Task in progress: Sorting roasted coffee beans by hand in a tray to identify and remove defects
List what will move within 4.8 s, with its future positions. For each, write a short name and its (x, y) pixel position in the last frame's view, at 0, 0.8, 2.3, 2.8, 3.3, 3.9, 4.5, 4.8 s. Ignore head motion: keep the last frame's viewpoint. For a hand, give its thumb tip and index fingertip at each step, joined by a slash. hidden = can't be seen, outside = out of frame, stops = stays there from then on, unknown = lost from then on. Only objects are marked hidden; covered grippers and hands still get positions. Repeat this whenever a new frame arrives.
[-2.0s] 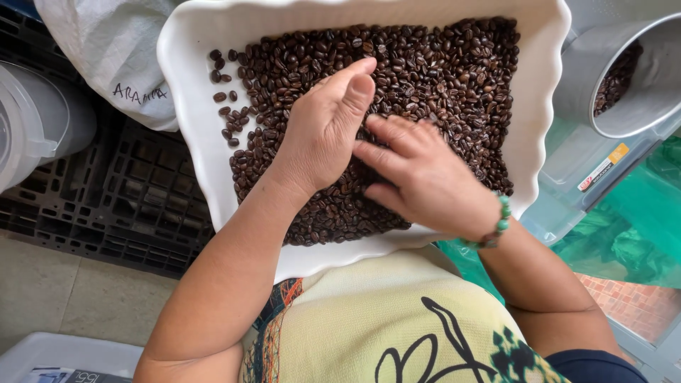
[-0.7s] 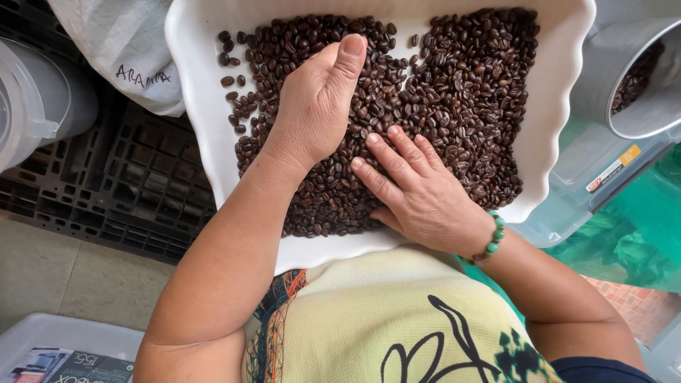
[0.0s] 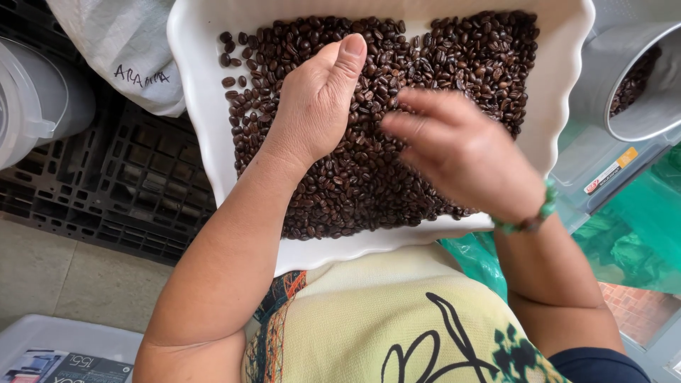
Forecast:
left hand: (356, 41)/(344, 89) (363, 39)/(385, 70) (371, 48)/(381, 76) (360, 42)/(383, 59) (360, 47)/(367, 72) (388, 60)/(376, 96) (385, 49)/(349, 90) (378, 50)/(381, 83)
right hand: (402, 150)/(386, 120) (409, 87)/(391, 78) (402, 176)/(388, 158) (383, 156)/(373, 131) (422, 160)/(411, 149) (431, 222)/(418, 210) (404, 210)/(413, 210) (412, 169)/(399, 143)

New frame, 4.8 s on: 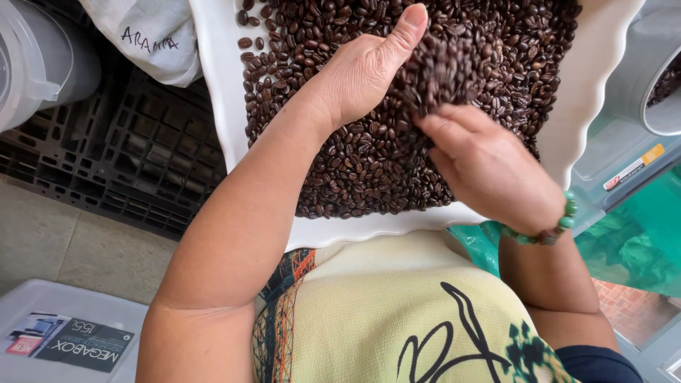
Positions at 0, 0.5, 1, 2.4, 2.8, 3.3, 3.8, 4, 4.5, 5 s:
left hand: (418, 9)/(409, 54) (425, 9)/(369, 63) (425, 9)/(373, 62) (411, 1)/(408, 25) outside/(418, 34) outside/(399, 26) (403, 2)/(393, 22) (407, 3)/(394, 21) (410, 3)/(398, 22) (413, 1)/(403, 19)
right hand: (434, 150)/(421, 122) (493, 154)/(503, 106) (456, 145)/(459, 93) (494, 72)/(484, 8) (418, 134)/(403, 65) (504, 109)/(503, 80) (532, 65)/(531, 40) (523, 44)/(517, 39) (507, 47)/(508, 38) (511, 42)/(513, 38)

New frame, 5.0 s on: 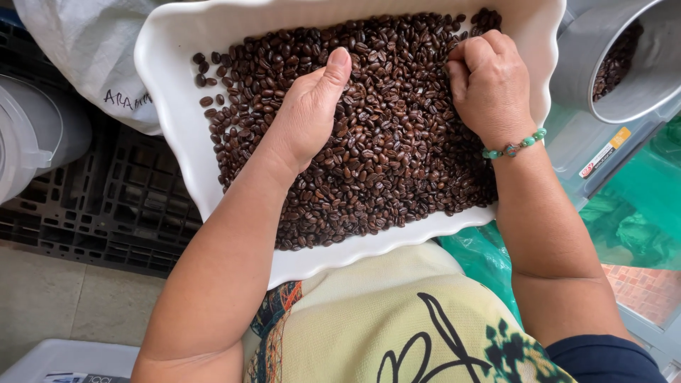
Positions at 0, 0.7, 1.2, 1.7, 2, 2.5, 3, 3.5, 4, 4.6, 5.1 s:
left hand: (343, 52)/(349, 58) (343, 54)/(355, 62) (342, 54)/(360, 65) (338, 53)/(358, 77) (333, 51)/(352, 58) (332, 51)/(350, 59) (335, 53)/(355, 88) (339, 54)/(344, 93) (341, 56)/(364, 83) (345, 60)/(372, 78) (346, 59)/(357, 95)
right hand: (456, 60)/(457, 57) (425, 85)/(420, 86) (385, 121)/(377, 109) (373, 152)/(364, 115) (398, 156)/(369, 154) (444, 118)/(439, 114) (401, 118)/(393, 110) (396, 159)/(376, 157) (439, 178)/(432, 176) (410, 111)/(401, 102) (397, 111)/(393, 104)

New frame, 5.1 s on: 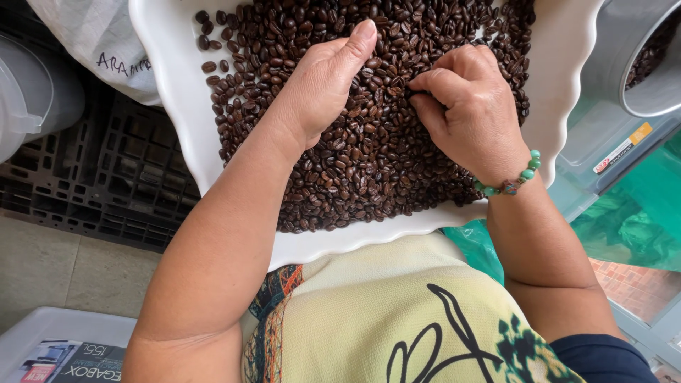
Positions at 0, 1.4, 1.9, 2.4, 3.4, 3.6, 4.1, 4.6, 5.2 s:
left hand: (370, 26)/(377, 69) (371, 25)/(355, 67) (372, 26)/(388, 58) (373, 24)/(388, 56) (413, 107)/(402, 110) (417, 107)/(409, 115) (403, 101)/(401, 109) (408, 105)/(402, 118) (421, 150)/(407, 144)
right hand: (417, 89)/(415, 82) (403, 101)/(400, 87) (419, 89)/(419, 90) (428, 97)/(427, 105) (420, 99)/(423, 99) (416, 109)/(420, 105) (413, 119)/(417, 99) (417, 108)/(424, 98) (568, 62)/(563, 59)

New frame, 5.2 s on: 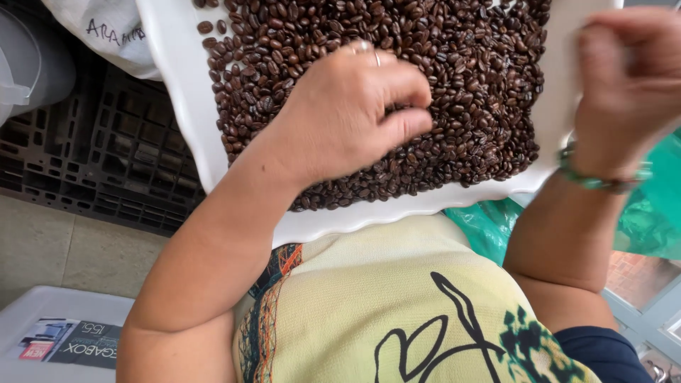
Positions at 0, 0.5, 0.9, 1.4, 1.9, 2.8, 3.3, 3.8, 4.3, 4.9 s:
pile of roasted coffee beans: (379, 81) (371, 85) (370, 85) (365, 83) (371, 84) (372, 68) stops
left hand: (433, 119)/(417, 113) (391, 198)/(382, 202) (356, 144)/(355, 151) (393, 153)/(401, 122) (358, 93)/(345, 75) (322, 52)/(351, 55) (335, 51)/(373, 53) (339, 56)/(366, 58) (339, 58)/(365, 61) (342, 58)/(375, 57)
right hand: (593, 29)/(588, 24) (595, 77)/(590, 77) (430, 185)/(408, 159) (469, 144)/(471, 88) (441, 138)/(455, 61) (448, 90)/(449, 26) (427, 111)/(419, 66) (458, 92)/(452, 50) (445, 73)/(437, 31) (407, 77)/(396, 44)

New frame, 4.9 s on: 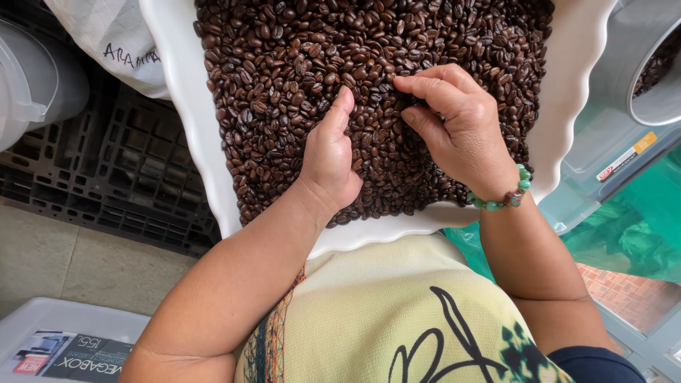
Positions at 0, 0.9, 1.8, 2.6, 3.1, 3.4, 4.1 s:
left hand: (348, 90)/(378, 88) (352, 91)/(382, 90) (350, 92)/(374, 82) (350, 94)/(376, 90) (342, 90)/(372, 84) (341, 86)/(377, 84) (336, 82)/(371, 79)
right hand: (408, 107)/(398, 79) (397, 120)/(395, 117) (363, 84)/(353, 69) (639, 62)/(637, 60) (638, 58)/(643, 37) (443, 68)/(434, 64) (421, 132)/(396, 120)

